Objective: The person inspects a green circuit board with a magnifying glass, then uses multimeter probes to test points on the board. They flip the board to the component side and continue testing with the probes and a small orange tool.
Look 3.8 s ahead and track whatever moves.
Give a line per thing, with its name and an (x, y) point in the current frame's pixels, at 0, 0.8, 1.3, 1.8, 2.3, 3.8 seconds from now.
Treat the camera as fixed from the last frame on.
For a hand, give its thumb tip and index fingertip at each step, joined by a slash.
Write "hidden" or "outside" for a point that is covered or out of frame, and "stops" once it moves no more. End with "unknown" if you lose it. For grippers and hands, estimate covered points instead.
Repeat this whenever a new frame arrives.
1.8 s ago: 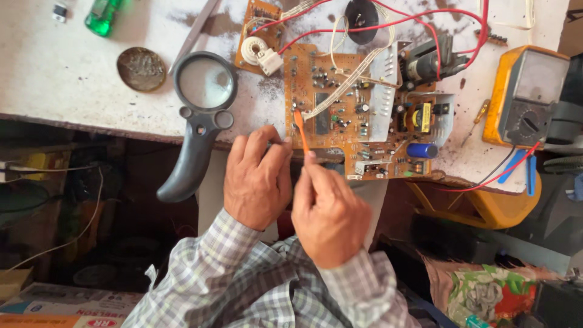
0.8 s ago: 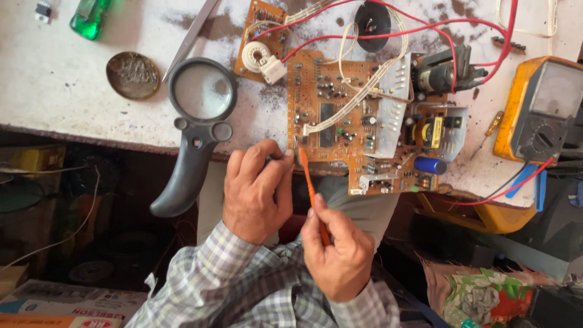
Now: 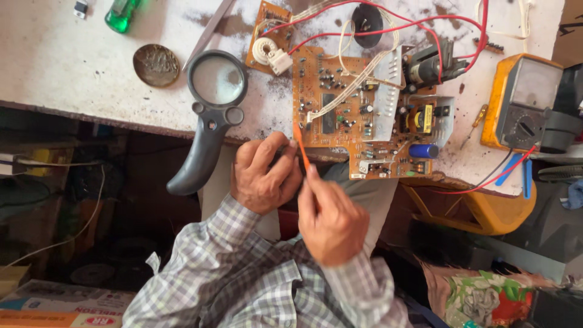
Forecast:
orange toothbrush: (306, 162) (317, 163) (321, 157) (322, 167) (356, 199) (350, 181)
left hand: (295, 159)/(294, 145) (288, 156)/(290, 144) (286, 155)/(289, 143) (293, 154)/(289, 146) (308, 147)/(289, 155) (306, 149)/(301, 110)
right hand: (307, 178)/(310, 167) (316, 181)/(321, 184) (321, 174)/(327, 168) (323, 185)/(329, 174) (357, 215)/(367, 199) (349, 193)/(357, 174)

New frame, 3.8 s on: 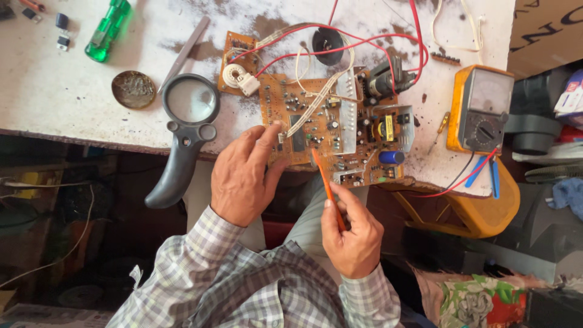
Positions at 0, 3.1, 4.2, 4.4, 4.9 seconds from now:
orange toothbrush: (329, 190) (401, 182) (385, 160) (395, 155) (364, 154)
large brown circuit board: (335, 123) (361, 94) (367, 94) stops
small circuit board with white socket: (239, 66) (170, 22) (182, 48) stops
left hand: (284, 161)/(276, 125) (239, 62)/(225, 26) (323, 108)/(332, 66) (326, 111)/(332, 71) (313, 126)/(330, 74)
right hand: (328, 202)/(335, 182) (396, 187)/(407, 174) (373, 162)/(382, 154) (384, 160)/(391, 154) (367, 167)/(371, 149)

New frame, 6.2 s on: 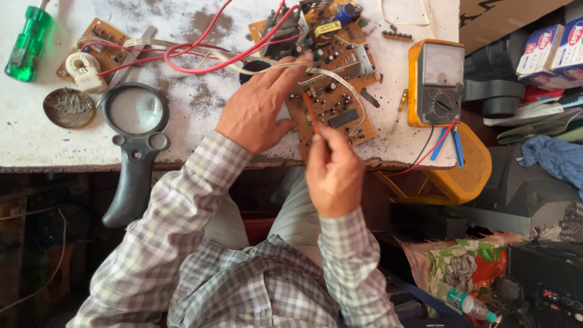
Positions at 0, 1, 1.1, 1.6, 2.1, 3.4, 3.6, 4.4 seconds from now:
orange toothbrush: (315, 126) (308, 135) (310, 131) (302, 140) (305, 134) (361, 175) (346, 170) (313, 154)
large brown circuit board: (323, 77) (322, 77) (321, 73) (325, 75) (325, 75) (323, 90) (321, 88) (322, 84)
left hand: (292, 126)/(305, 61) (292, 101)/(312, 81) (292, 103)/(312, 85) (287, 101)/(304, 94) (284, 103)/(299, 95) (300, 123)/(303, 94) (297, 117)/(299, 96) (295, 104)/(303, 88)
right hand: (320, 135)/(320, 127) (302, 146)/(302, 138) (305, 142)/(307, 134) (305, 147)/(305, 144) (307, 147)/(308, 143) (361, 187)/(364, 181) (346, 185)/(351, 174) (312, 162)/(313, 159)

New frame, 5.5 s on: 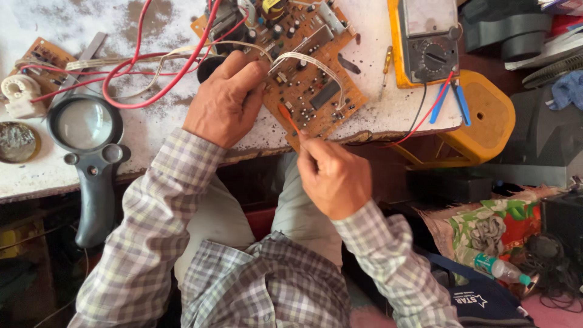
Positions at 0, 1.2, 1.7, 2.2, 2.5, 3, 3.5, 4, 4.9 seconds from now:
orange toothbrush: (298, 131) (327, 141) (331, 141) (281, 105) (281, 106) (301, 118) (273, 98) (279, 106) (342, 134)
large brown circuit board: (291, 56) (294, 57) (297, 61) (297, 55) (297, 55) (295, 57) (299, 57) (300, 55) (303, 71)
left hand: (260, 87)/(267, 69) (283, 110)/(260, 88) (272, 119)/(270, 104) (284, 130)/(276, 109) (282, 126)/(277, 112) (283, 129)/(276, 114) (285, 144)/(278, 115) (287, 138)/(281, 114) (305, 156)/(285, 127)
right hand: (302, 146)/(303, 139) (329, 153)/(330, 145) (332, 154)/(333, 145) (293, 117)/(289, 107) (293, 121)/(287, 110) (308, 126)/(306, 115) (281, 114)/(279, 100) (283, 116)/(281, 103) (351, 143)/(354, 135)

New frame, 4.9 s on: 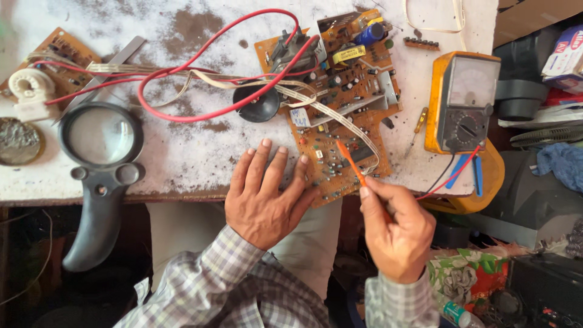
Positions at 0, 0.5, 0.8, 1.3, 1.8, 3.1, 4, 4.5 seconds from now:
orange toothbrush: (360, 177) (361, 186) (341, 181) (329, 151) (326, 151) (363, 199) (362, 202) (335, 160)
left hand: (317, 190)/(304, 158) (318, 193)/(303, 159) (315, 191)/(298, 159) (310, 186)/(299, 155) (309, 184)/(296, 153) (298, 133)/(304, 102) (282, 147)/(314, 129) (303, 167)/(304, 114)
right hand: (367, 188)/(371, 180) (364, 196)/(369, 187) (346, 188)/(353, 181) (334, 155)/(333, 151) (328, 157)/(335, 162) (369, 209)/(372, 204) (368, 214)/(372, 207) (338, 167)/(341, 165)

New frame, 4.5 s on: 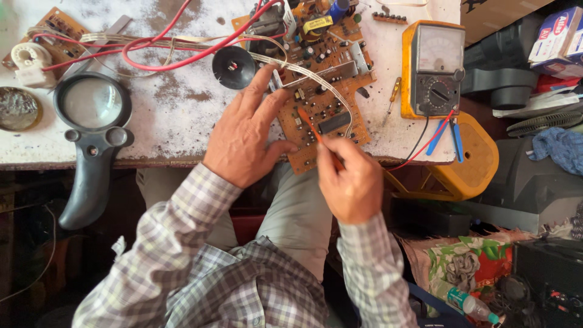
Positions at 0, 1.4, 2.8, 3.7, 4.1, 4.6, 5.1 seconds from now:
orange toothbrush: (319, 138) (379, 158) (327, 128) (341, 190) (322, 170) (324, 168) (315, 161)
left hand: (289, 147)/(286, 94) (289, 157)/(287, 101) (291, 153)/(289, 95) (297, 161)/(307, 163) (299, 161)/(308, 158) (296, 161)/(307, 159) (294, 160)/(305, 158)
right hand: (322, 144)/(326, 143) (387, 174)/(387, 170) (335, 132)/(337, 128) (346, 198)/(348, 192) (324, 176)/(328, 175) (326, 178)/(329, 176) (320, 172)/(320, 172)

